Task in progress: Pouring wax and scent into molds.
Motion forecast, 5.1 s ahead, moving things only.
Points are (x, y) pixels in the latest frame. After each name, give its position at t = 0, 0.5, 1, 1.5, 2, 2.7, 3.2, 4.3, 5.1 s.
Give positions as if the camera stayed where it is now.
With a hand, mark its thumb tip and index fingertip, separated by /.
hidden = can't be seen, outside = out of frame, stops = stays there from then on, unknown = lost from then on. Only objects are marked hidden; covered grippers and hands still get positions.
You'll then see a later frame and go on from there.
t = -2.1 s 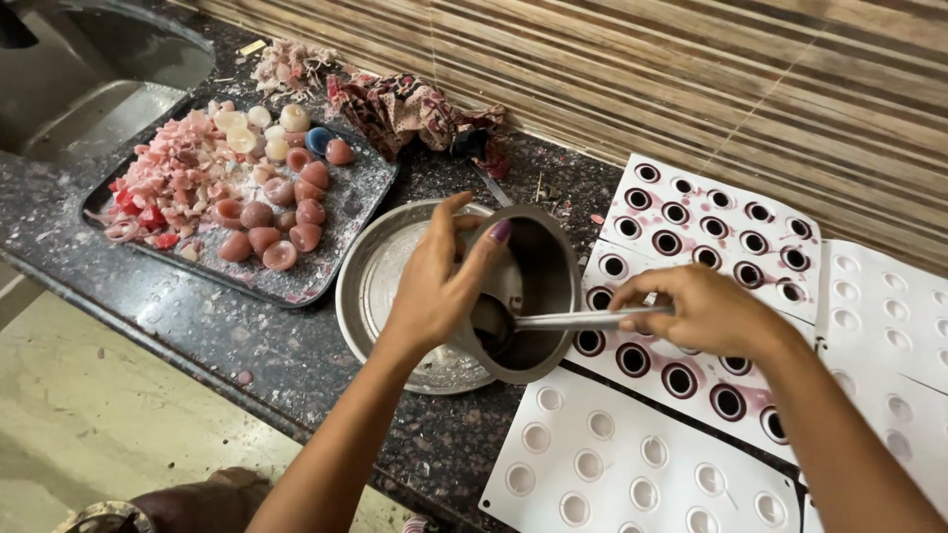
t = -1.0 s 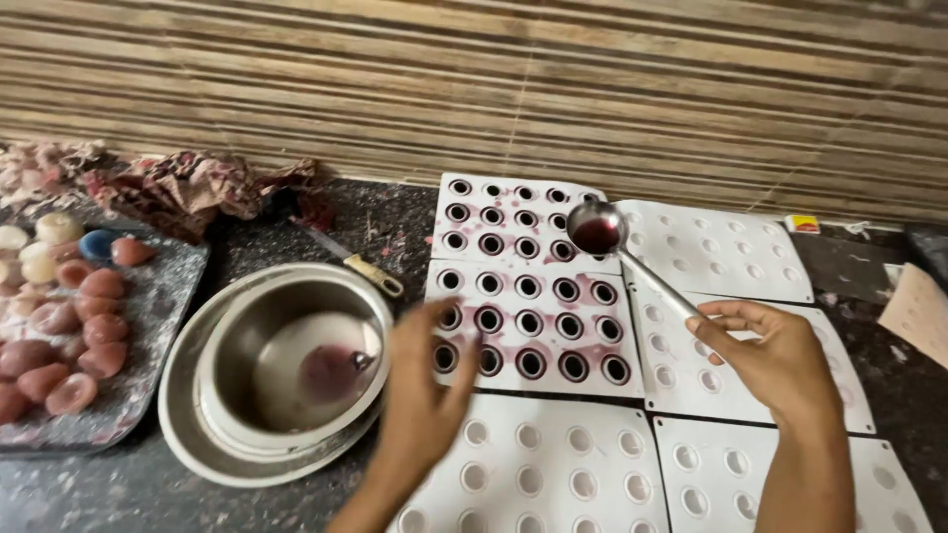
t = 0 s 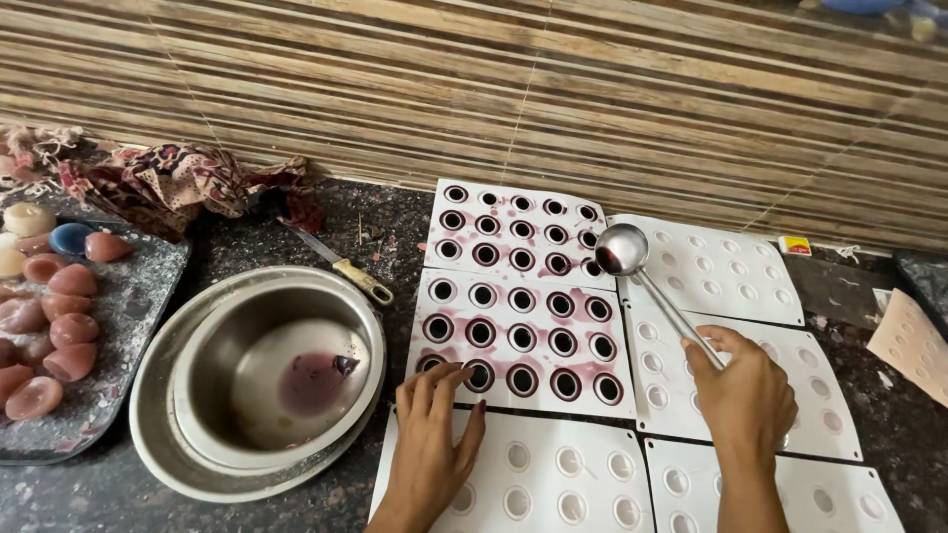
small steel pot: (279, 372) (279, 372) (279, 372) (315, 347) (317, 341) (333, 335) (336, 336) (294, 345) (294, 345)
long-handled steel ladle: (670, 309) (666, 319) (634, 306) (493, 319) (378, 335) (408, 322) (408, 297) (548, 283) (630, 234)
left hand: (480, 413)/(468, 368) (480, 417)/(470, 372) (362, 403)/(337, 363) (154, 361)/(185, 347) (190, 355)/(187, 333) (255, 293)/(244, 274) (285, 279)/(264, 259) (232, 325)/(196, 296) (491, 385)/(483, 349)
right hand: (686, 348)/(703, 338) (682, 353)/(696, 339) (673, 354)/(680, 341) (546, 359)/(552, 330) (437, 332)/(415, 328) (444, 323)/(434, 315) (455, 277)/(425, 278) (593, 326)/(585, 307) (643, 257)/(655, 244)

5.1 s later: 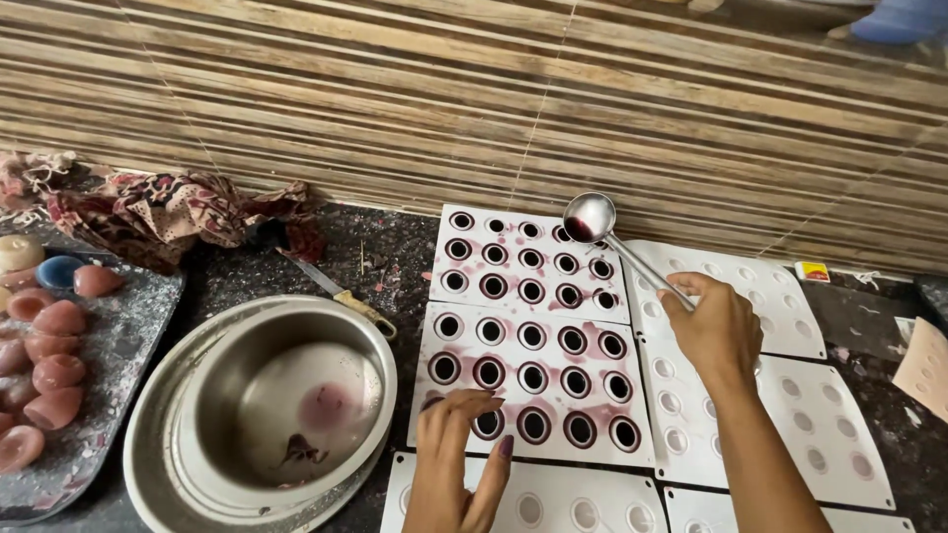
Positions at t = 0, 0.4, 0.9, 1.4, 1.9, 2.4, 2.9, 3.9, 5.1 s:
small steel pot: (289, 404) (289, 404) (289, 404) (288, 379) (326, 369) (333, 369) (334, 375) (282, 402) (282, 402)
long-handled steel ladle: (646, 271) (636, 266) (636, 270) (547, 326) (435, 375) (388, 327) (364, 329) (438, 371) (683, 349)
left hand: (503, 445)/(495, 405) (506, 450)/(498, 411) (294, 400)/(274, 374) (115, 390)/(173, 375) (240, 327)/(238, 312) (261, 329)/(244, 311) (254, 335)/(237, 314) (146, 373)/(140, 353) (251, 427)/(233, 392)
right hand: (661, 296)/(672, 282) (658, 293)/(666, 275) (663, 297)/(665, 283) (598, 368)/(597, 341) (483, 389)/(480, 374) (420, 317)/(412, 318) (380, 292)/(382, 307) (502, 388)/(495, 374) (709, 385)/(720, 379)

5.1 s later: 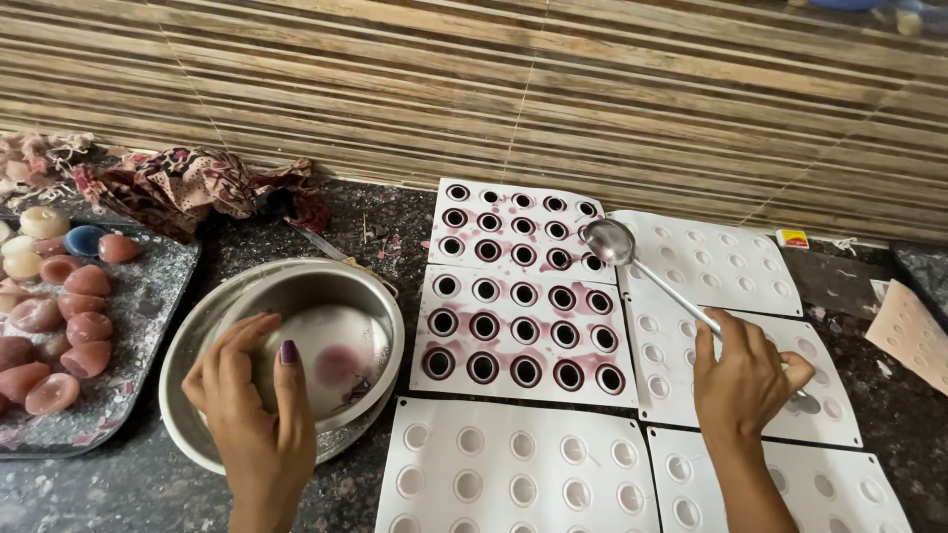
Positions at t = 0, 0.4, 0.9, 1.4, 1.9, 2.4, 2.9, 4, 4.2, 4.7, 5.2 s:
small steel pot: (311, 348) (313, 344) (342, 327) (352, 320) (361, 325) (357, 323) (337, 327) (325, 331) stops
long-handled steel ladle: (678, 296) (670, 301) (572, 287) (416, 285) (407, 280) (427, 291) (416, 344) (675, 297) (679, 300) (666, 308) (654, 306)
left hand: (288, 351)/(272, 321) (243, 348)/(223, 325) (215, 348)/(239, 331) (257, 274)/(268, 281) (296, 272)/(298, 269) (299, 264)/(299, 261) (227, 280)/(239, 278) (468, 400)/(469, 370) (465, 398)/(465, 368) (479, 395)/(481, 367) (480, 397)/(484, 370)
right hand: (704, 327)/(713, 322) (699, 326)/(705, 326) (611, 326)/(619, 308) (452, 285)/(442, 282) (442, 261)/(428, 269) (466, 270)/(444, 282) (465, 340)/(461, 331) (700, 331)/(706, 311) (699, 332)/(705, 313) (691, 346)/(696, 327) (679, 350)/(681, 331)

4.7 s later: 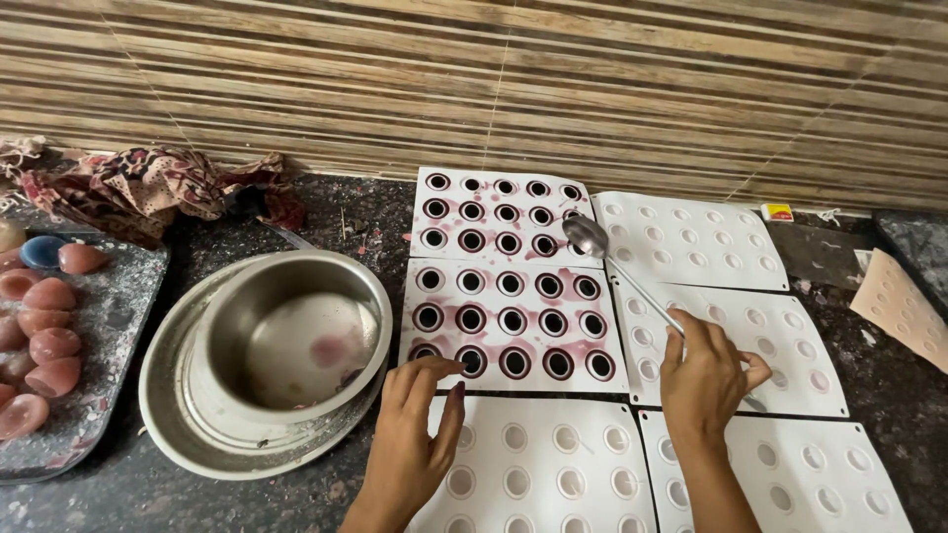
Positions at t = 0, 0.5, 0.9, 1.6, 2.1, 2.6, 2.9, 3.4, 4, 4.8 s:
long-handled steel ladle: (646, 296) (634, 296) (636, 292) (630, 291) (636, 289) (647, 294) (664, 305) (593, 327) (402, 339) (410, 354)
left hand: (457, 396)/(458, 368) (459, 398)/(462, 370) (449, 400)/(451, 374) (445, 402)/(447, 376) (436, 408)/(438, 383) (435, 445)/(434, 419) (388, 480)/(383, 455) (310, 491)/(301, 466) (212, 355)/(220, 345) (297, 270)/(308, 259)
right hand: (672, 334)/(676, 314) (660, 339)/(661, 320) (661, 338)/(662, 317) (656, 342)/(658, 320) (657, 340)/(665, 319) (667, 339)/(672, 319) (670, 345)/(676, 323) (628, 377)/(616, 354) (446, 391)/(462, 352) (444, 397)/(454, 369)

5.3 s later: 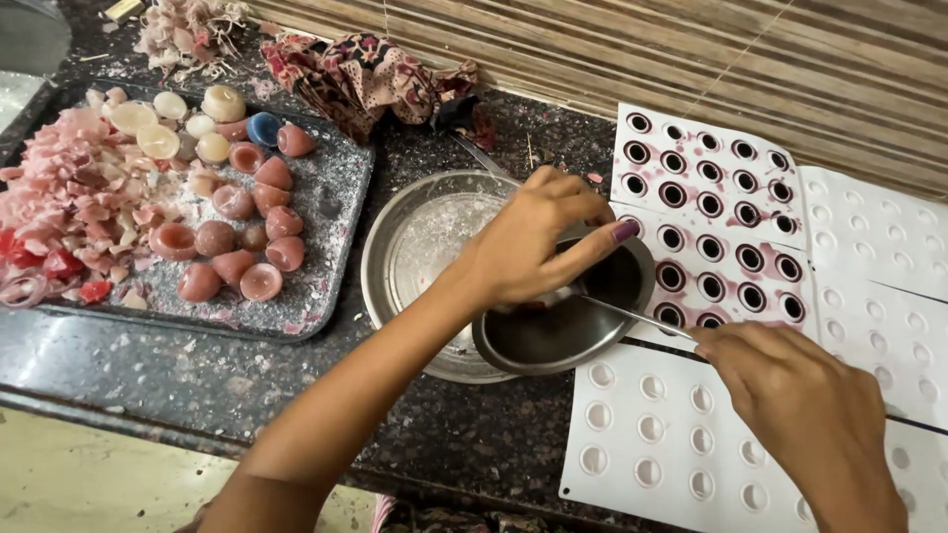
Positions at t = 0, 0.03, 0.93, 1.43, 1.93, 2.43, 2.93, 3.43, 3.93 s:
small steel pot: (563, 293) (564, 293) (570, 284) (533, 284) (552, 284) stops
long-handled steel ladle: (640, 317) (641, 317) (641, 307) (600, 338) (874, 313) (864, 253) (862, 238) (867, 238) (858, 231)
left hand: (617, 235)/(604, 224) (620, 237)/(607, 226) (633, 218)/(612, 208) (547, 163)/(535, 180) (573, 229)/(585, 214) (735, 382)/(730, 351) (729, 388)/(730, 356) (724, 373)/(729, 341) (655, 367)/(653, 334)
right hand: (720, 357)/(708, 345) (721, 356)/(707, 342) (707, 321)/(674, 303) (653, 361)/(639, 346) (877, 378)/(862, 349) (853, 301)/(866, 284) (855, 288)/(868, 268) (863, 292)/(870, 267) (848, 297)/(865, 270)

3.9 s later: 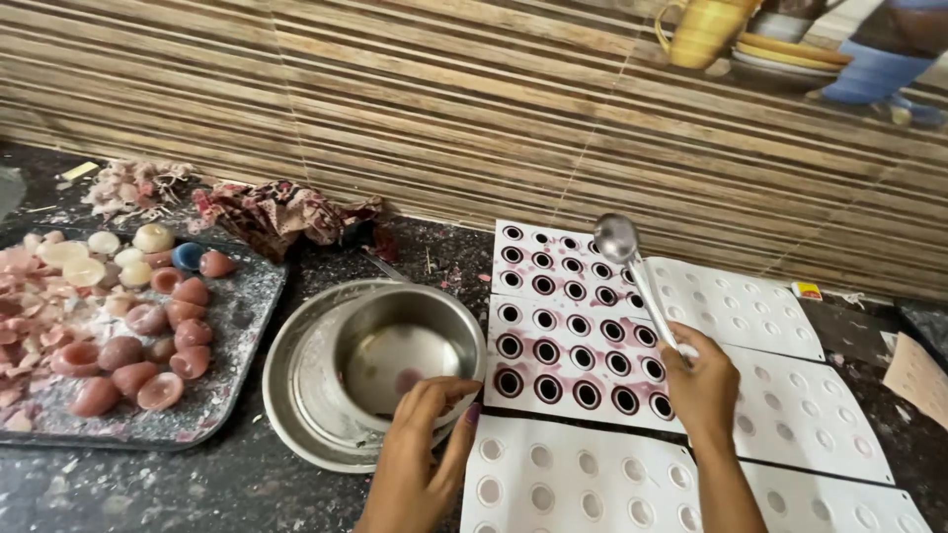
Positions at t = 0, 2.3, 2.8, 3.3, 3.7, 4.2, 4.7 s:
long-handled steel ladle: (646, 293) (475, 387) outside outside outside outside outside
left hand: (471, 415)/(471, 389) (248, 448)/(241, 429) outside outside outside outside outside

